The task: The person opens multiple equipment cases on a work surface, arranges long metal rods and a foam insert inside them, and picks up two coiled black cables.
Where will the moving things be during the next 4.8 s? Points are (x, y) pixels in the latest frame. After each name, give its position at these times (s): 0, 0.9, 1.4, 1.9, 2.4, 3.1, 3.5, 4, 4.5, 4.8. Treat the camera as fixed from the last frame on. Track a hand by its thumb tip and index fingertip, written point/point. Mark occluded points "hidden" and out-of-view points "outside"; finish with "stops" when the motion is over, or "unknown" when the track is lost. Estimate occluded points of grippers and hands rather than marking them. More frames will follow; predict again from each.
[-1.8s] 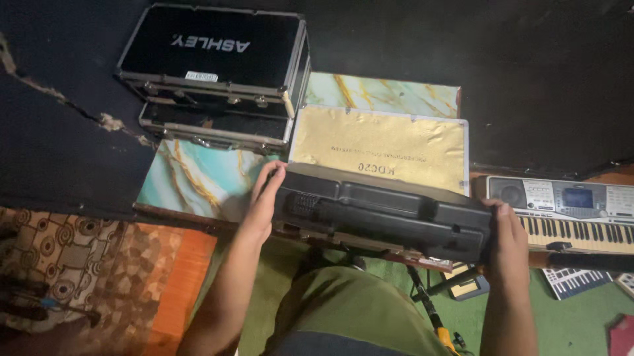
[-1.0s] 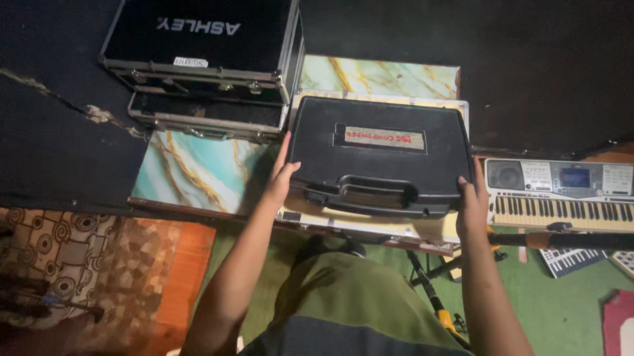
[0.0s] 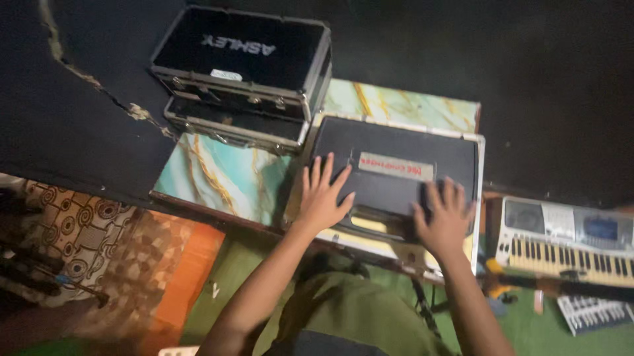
black plastic case with red-lettered label: (392, 176) (382, 181) (389, 179) (372, 176) (276, 214) (153, 249) (150, 182) (183, 120) (198, 87) (204, 63)
left hand: (349, 195)/(346, 166) (308, 186)/(306, 164) (311, 191)/(309, 166) (261, 218)/(255, 175) (146, 325)/(129, 280) outside (4, 265)/(2, 235) (47, 134)/(57, 110) (76, 80)/(88, 56) (92, 53)/(99, 33)
right hand: (417, 209)/(431, 183) (464, 216)/(475, 195) (476, 219)/(478, 197) (488, 229)/(494, 187) (370, 227)/(373, 178) (215, 233)/(222, 187) (202, 170)/(215, 132) (220, 136)/(250, 112) (228, 106)/(251, 87) (237, 73)/(257, 56)

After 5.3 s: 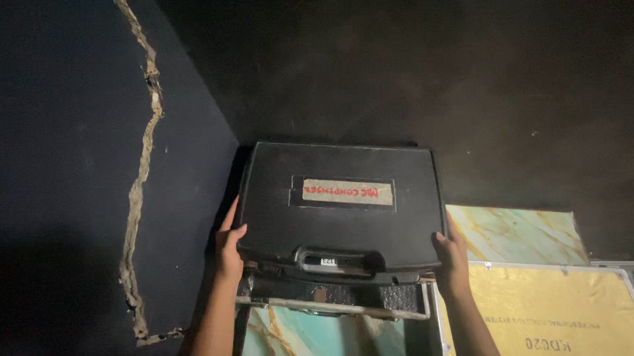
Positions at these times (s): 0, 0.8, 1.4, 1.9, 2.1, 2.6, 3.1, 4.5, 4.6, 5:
left hand: (242, 227)/(241, 196) (251, 216)/(235, 189) outside/(278, 349) outside outside outside outside outside outside outside
right hand: (439, 238)/(441, 209) (450, 224)/(465, 200) outside/(481, 341) outside outside outside outside unknown

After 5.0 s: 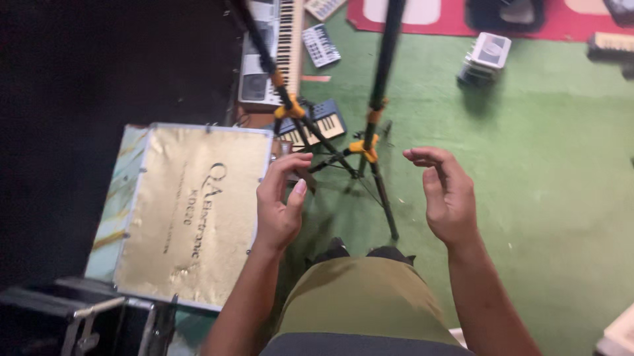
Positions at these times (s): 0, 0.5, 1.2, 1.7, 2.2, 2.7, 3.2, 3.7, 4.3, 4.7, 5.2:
gold aluminium-edged case: (198, 214) (198, 214) (198, 214) (172, 213) (175, 213) (171, 209) (145, 211) (35, 216) outside (10, 204) outside
left hand: (303, 181)/(306, 164) (144, 243)/(140, 223) outside (170, 327)/(149, 334) (166, 329)/(154, 332) (149, 339)/(137, 341) outside outside outside outside outside
right hand: (427, 165)/(417, 150) (268, 154)/(257, 140) (162, 188)/(142, 177) (234, 177)/(225, 154) (237, 177)/(234, 154) (237, 158)/(236, 142) (152, 124)/(132, 104) outside outside outside outside

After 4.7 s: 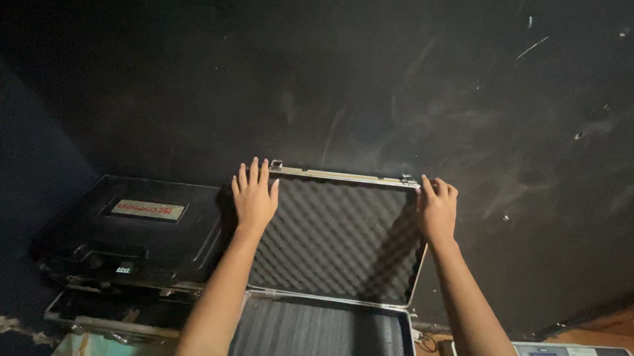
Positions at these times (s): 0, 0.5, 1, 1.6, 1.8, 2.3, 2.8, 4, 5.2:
gold aluminium-edged case: (332, 282) (331, 285) (328, 316) (328, 316) (328, 316) (328, 316) (328, 316) hidden hidden
left hand: (275, 182)/(264, 162) (283, 189)/(266, 160) (290, 271)/(275, 238) outside outside outside outside unknown
right hand: (419, 190)/(425, 177) (412, 203)/(432, 177) (397, 270)/(412, 238) outside outside outside outside unknown

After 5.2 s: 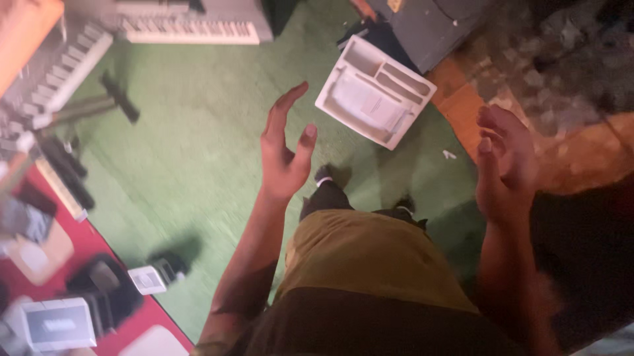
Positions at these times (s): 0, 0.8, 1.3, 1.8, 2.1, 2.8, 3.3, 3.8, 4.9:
white foam insert: (375, 92) (375, 92) (375, 92) (375, 92) (375, 92) (374, 30) (367, 22) outside outside
left hand: (311, 127)/(300, 87) (261, 134)/(254, 96) (291, 106)/(287, 68) (302, 98)/(295, 75) (292, 100)/(285, 84) (293, 92)/(283, 75) (282, 86)/(277, 73) (251, 63)/(248, 47) (246, 158)/(245, 134)
right hand: (486, 140)/(495, 113) (390, 185)/(403, 164) (404, 162)/(418, 143) (394, 142)/(401, 130) (391, 137)/(400, 130) (380, 128)/(391, 128) (382, 129)/(394, 124) (392, 148)/(405, 137) (451, 266)/(464, 248)

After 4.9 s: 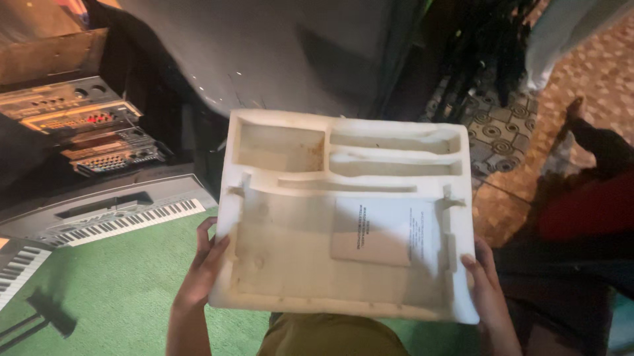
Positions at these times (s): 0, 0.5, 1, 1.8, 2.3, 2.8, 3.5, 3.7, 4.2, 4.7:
white foam insert: (345, 216) (432, 215) (519, 229) outside outside outside outside outside outside outside
left hand: (226, 241)/(220, 223) (334, 233)/(318, 210) (425, 214)/(415, 185) outside outside outside outside outside outside outside
right hand: (466, 257)/(468, 236) (582, 293)/(609, 269) outside outside outside outside outside outside unknown

